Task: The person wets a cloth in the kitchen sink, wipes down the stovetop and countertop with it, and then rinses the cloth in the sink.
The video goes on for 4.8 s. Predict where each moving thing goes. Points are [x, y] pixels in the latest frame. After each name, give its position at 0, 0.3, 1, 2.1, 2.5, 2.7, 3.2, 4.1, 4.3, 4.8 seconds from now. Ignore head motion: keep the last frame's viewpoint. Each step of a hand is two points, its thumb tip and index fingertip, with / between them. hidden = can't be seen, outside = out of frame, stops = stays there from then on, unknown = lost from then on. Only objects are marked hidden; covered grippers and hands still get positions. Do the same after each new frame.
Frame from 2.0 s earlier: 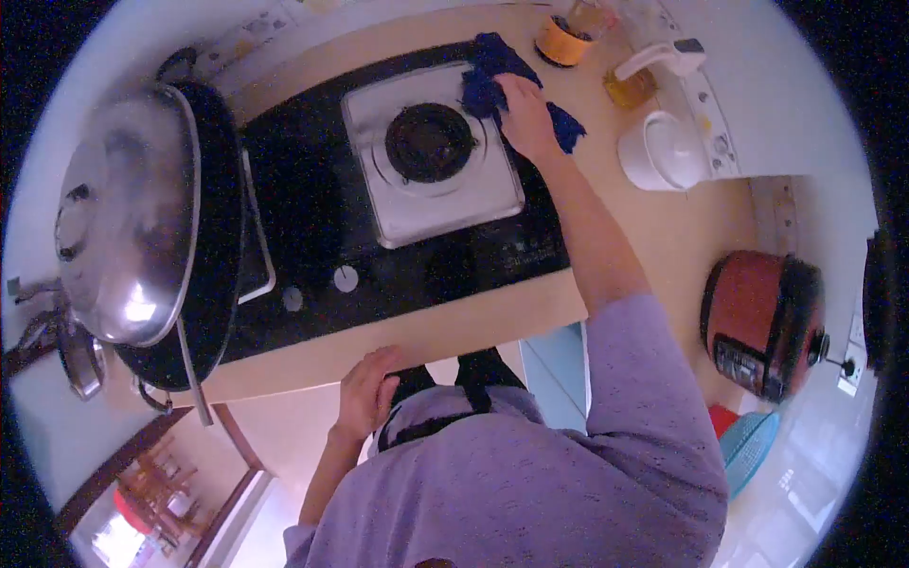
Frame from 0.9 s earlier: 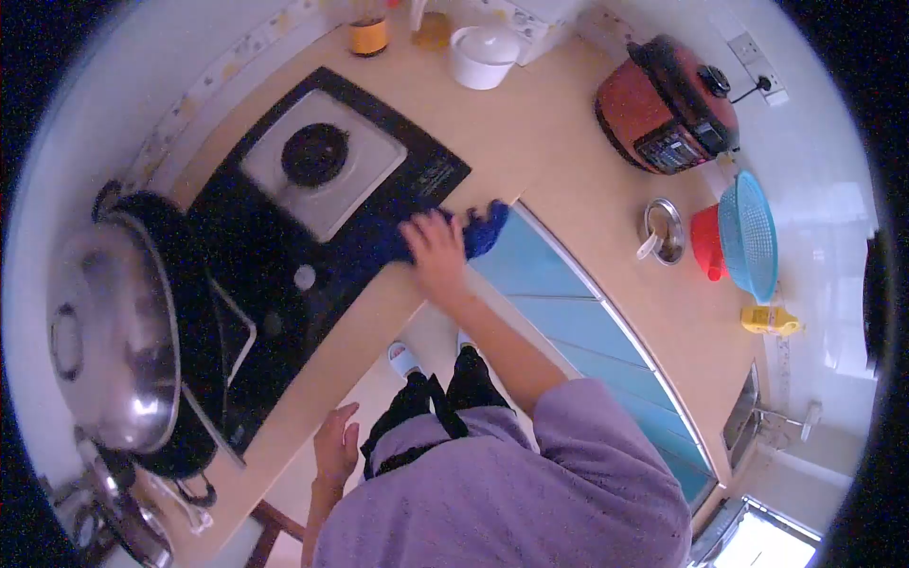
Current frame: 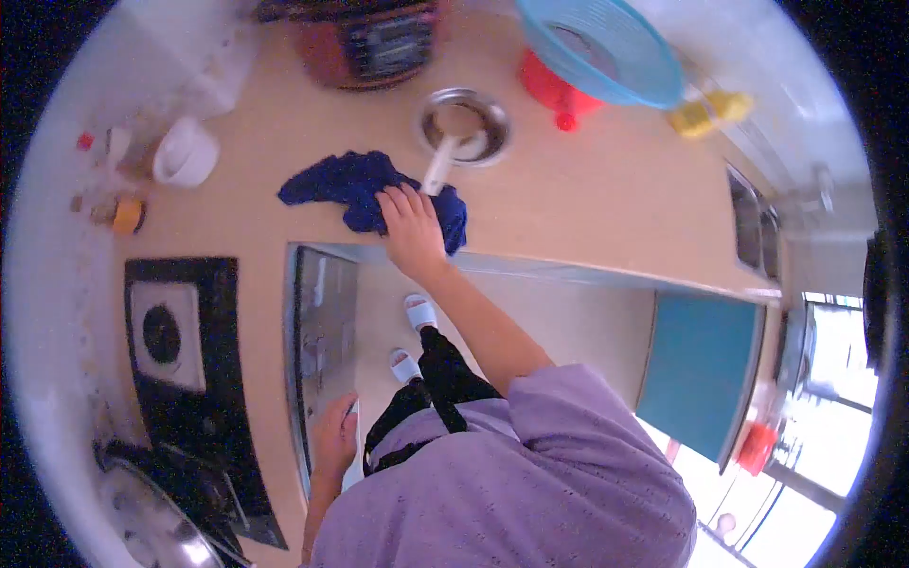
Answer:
dark blue cloth: [372, 192] [522, 216] [696, 229] [613, 165] [728, 193] [739, 242] [691, 186] [751, 190] [735, 170] [693, 124]
yellow dish soap pump bottle: [709, 114] [709, 114] [709, 114] [709, 114] [709, 114] [711, 110] [784, 94] [727, 66] [726, 74] [705, 94]
left hand: [352, 416]/[353, 398] [390, 409]/[394, 393] [625, 339]/[624, 327] [677, 183]/[667, 165] [740, 104]/[736, 79] [736, 103]/[725, 82] unknown
right hand: [390, 228]/[384, 194] [536, 257]/[542, 225] [697, 249]/[706, 231] [638, 185]/[634, 169] [726, 195]/[725, 186] [746, 234]/[745, 232] [705, 216]/[709, 193] [748, 186]/[752, 182] [729, 176]/[733, 164] [692, 117]/[698, 111]

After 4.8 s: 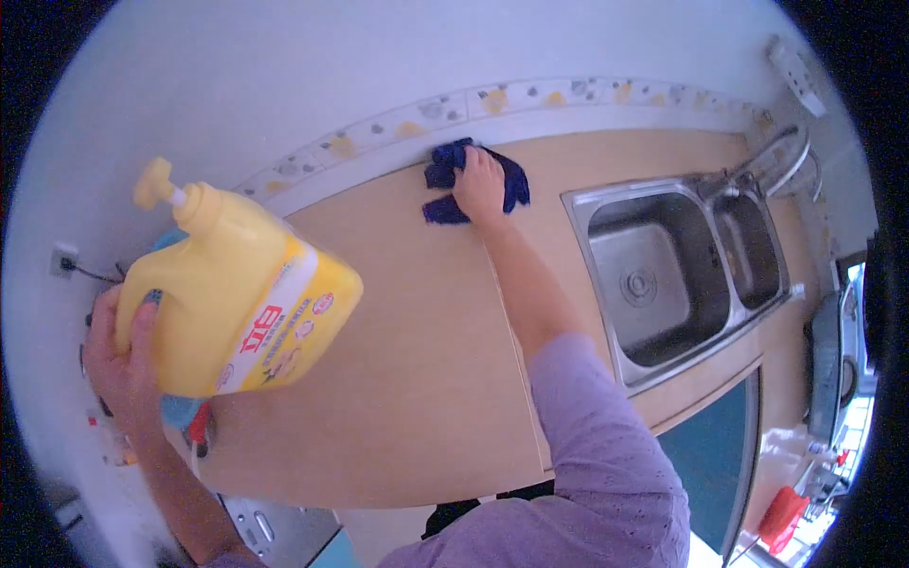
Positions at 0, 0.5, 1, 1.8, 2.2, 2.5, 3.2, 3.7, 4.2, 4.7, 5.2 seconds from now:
dark blue cloth: [472, 180] [558, 419] [741, 344] [745, 320] [638, 285] [620, 258] [676, 270] [694, 267] [642, 283] [657, 279] [690, 275]
yellow dish soap pump bottle: [239, 298] [307, 243] [280, 255] [311, 258] stops
left hand: [137, 303]/[129, 292] [235, 235]/[218, 226] [229, 231]/[199, 227] [372, 352]/[355, 327] [576, 349]/[554, 315] [616, 299]/[607, 264] [605, 316]/[591, 296] [649, 284]/[635, 277] [639, 285]/[626, 275] [646, 263]/[631, 272] [698, 285]/[685, 282]
right hand: [454, 176]/[463, 152] [548, 441]/[554, 413] [738, 349]/[749, 326] [750, 313]/[759, 299] [677, 272]/[684, 241] [634, 292]/[617, 265] [736, 242]/[732, 227] [743, 219]/[740, 209] [659, 272]/[647, 281] [660, 262]/[651, 268] [687, 275]/[672, 253]

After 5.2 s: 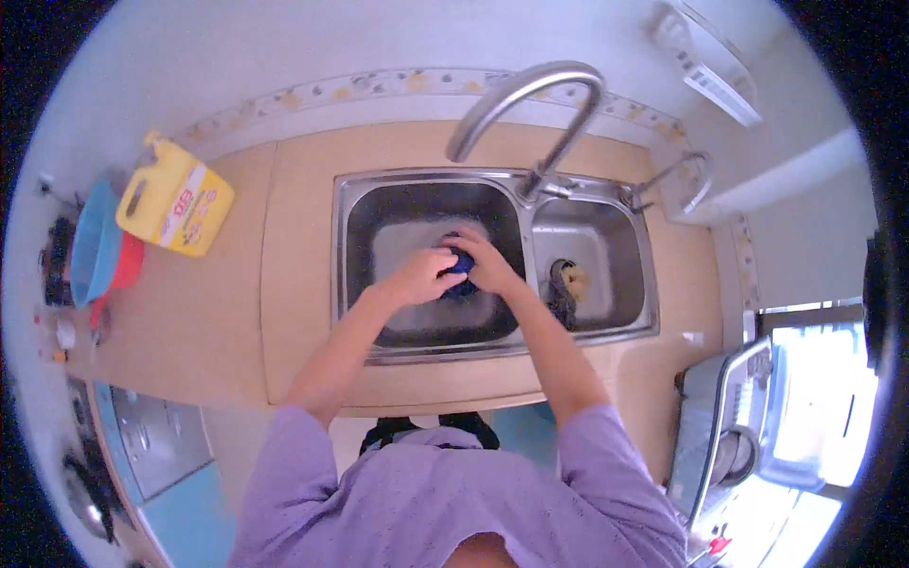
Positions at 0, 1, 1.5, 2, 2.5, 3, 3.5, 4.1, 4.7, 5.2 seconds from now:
dark blue cloth: [457, 264] [438, 232] [434, 285] [445, 261] [437, 256] [458, 272] [464, 286] [383, 237] [421, 271] [430, 303]
left hand: [456, 274]/[445, 269] [402, 249]/[390, 234] [397, 335]/[397, 328] [360, 243]/[348, 239] [372, 219]/[373, 210] [430, 300]/[434, 242] [421, 277]/[429, 259] [343, 212]/[350, 198] [412, 230]/[419, 228] [437, 339]/[458, 333]
right hand: [471, 267]/[453, 242] [490, 242]/[495, 228] [467, 327]/[467, 321] [536, 259]/[549, 246] [508, 229]/[524, 227] [489, 288]/[491, 281] [484, 309]/[480, 308] [428, 253]/[414, 252] [450, 277]/[438, 275] [426, 251]/[408, 282]

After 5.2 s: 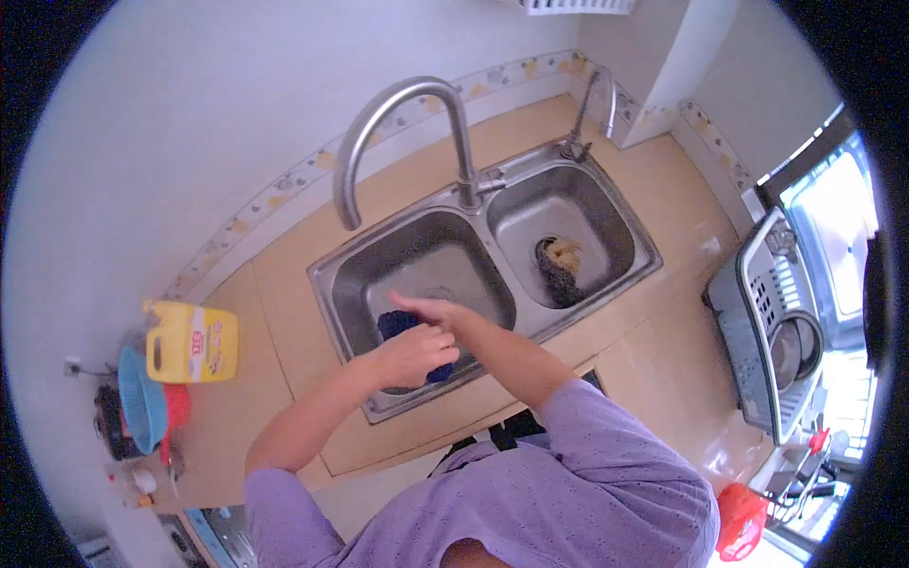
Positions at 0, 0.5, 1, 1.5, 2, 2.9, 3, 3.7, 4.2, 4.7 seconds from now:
dark blue cloth: [412, 342] [377, 296] [391, 315] [392, 314] [396, 300] [731, 206] [726, 211] [663, 380] [697, 366] [684, 259]
left hand: [428, 372]/[442, 359] [365, 295]/[374, 291] [408, 276]/[398, 294] [393, 287]/[385, 302] [328, 254]/[343, 239] [777, 112]/[758, 95] [762, 127]/[741, 93] [594, 321]/[591, 296] [490, 357]/[493, 344] [491, 341]/[492, 331]
right hand: [393, 299]/[392, 331] [379, 301]/[374, 292] [375, 375]/[371, 367] [389, 366]/[383, 359] [415, 319]/[424, 280] [771, 151]/[720, 165] [780, 145]/[744, 144] [701, 402]/[722, 394] [686, 352]/[705, 348] [676, 245]/[696, 240]

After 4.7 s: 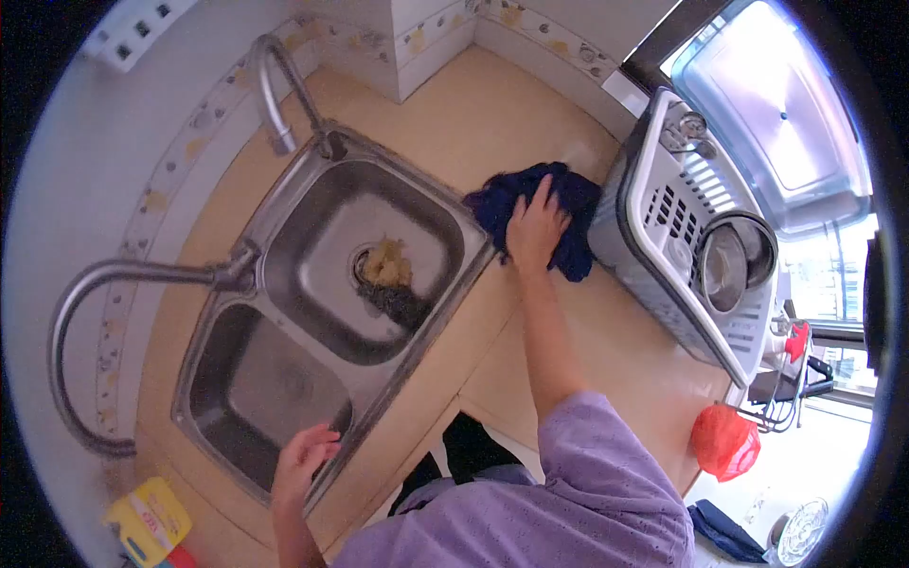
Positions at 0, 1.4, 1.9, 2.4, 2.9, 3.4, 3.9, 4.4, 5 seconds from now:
dark blue cloth: [537, 216] [371, 96] [283, 144] [268, 134] [185, 275] [167, 296] [150, 388] [221, 526] [283, 521]
left hand: [323, 446]/[324, 427] [258, 425]/[262, 410] [262, 478]/[265, 462] [262, 491]/[261, 467] [258, 523]/[250, 501] [270, 495]/[253, 476] [256, 553]/[244, 543] outside [310, 539]/[298, 528]
right hand: [520, 198]/[549, 177] [335, 116]/[321, 96] [279, 96]/[269, 111] [256, 178]/[259, 156] [182, 230]/[180, 230] [163, 311]/[169, 275] [144, 412]/[140, 405] [254, 540]/[247, 539] [317, 543]/[330, 535]

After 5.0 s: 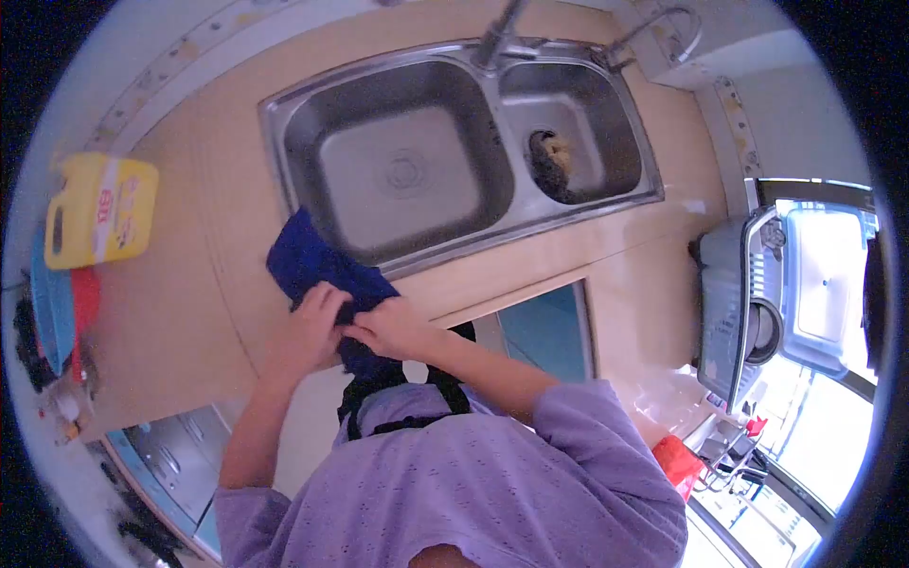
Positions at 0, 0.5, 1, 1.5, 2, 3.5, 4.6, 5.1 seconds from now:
dark blue cloth: [330, 281] [592, 222] [509, 227] [316, 272] [277, 116] [325, 265] [443, 176] [446, 94]
left hand: [341, 326]/[345, 300] [589, 224]/[588, 208] [502, 242]/[493, 229] [300, 290]/[293, 270] [262, 288]/[260, 272] [256, 351]/[256, 340] [270, 322]/[273, 311] [251, 321]/[253, 312]
right hand: [348, 335]/[368, 334] [599, 223]/[603, 220] [528, 244]/[522, 220] [331, 273]/[316, 251] [292, 121]/[286, 105] [359, 280]/[355, 273] [468, 130]/[459, 134] [456, 72]/[472, 67]

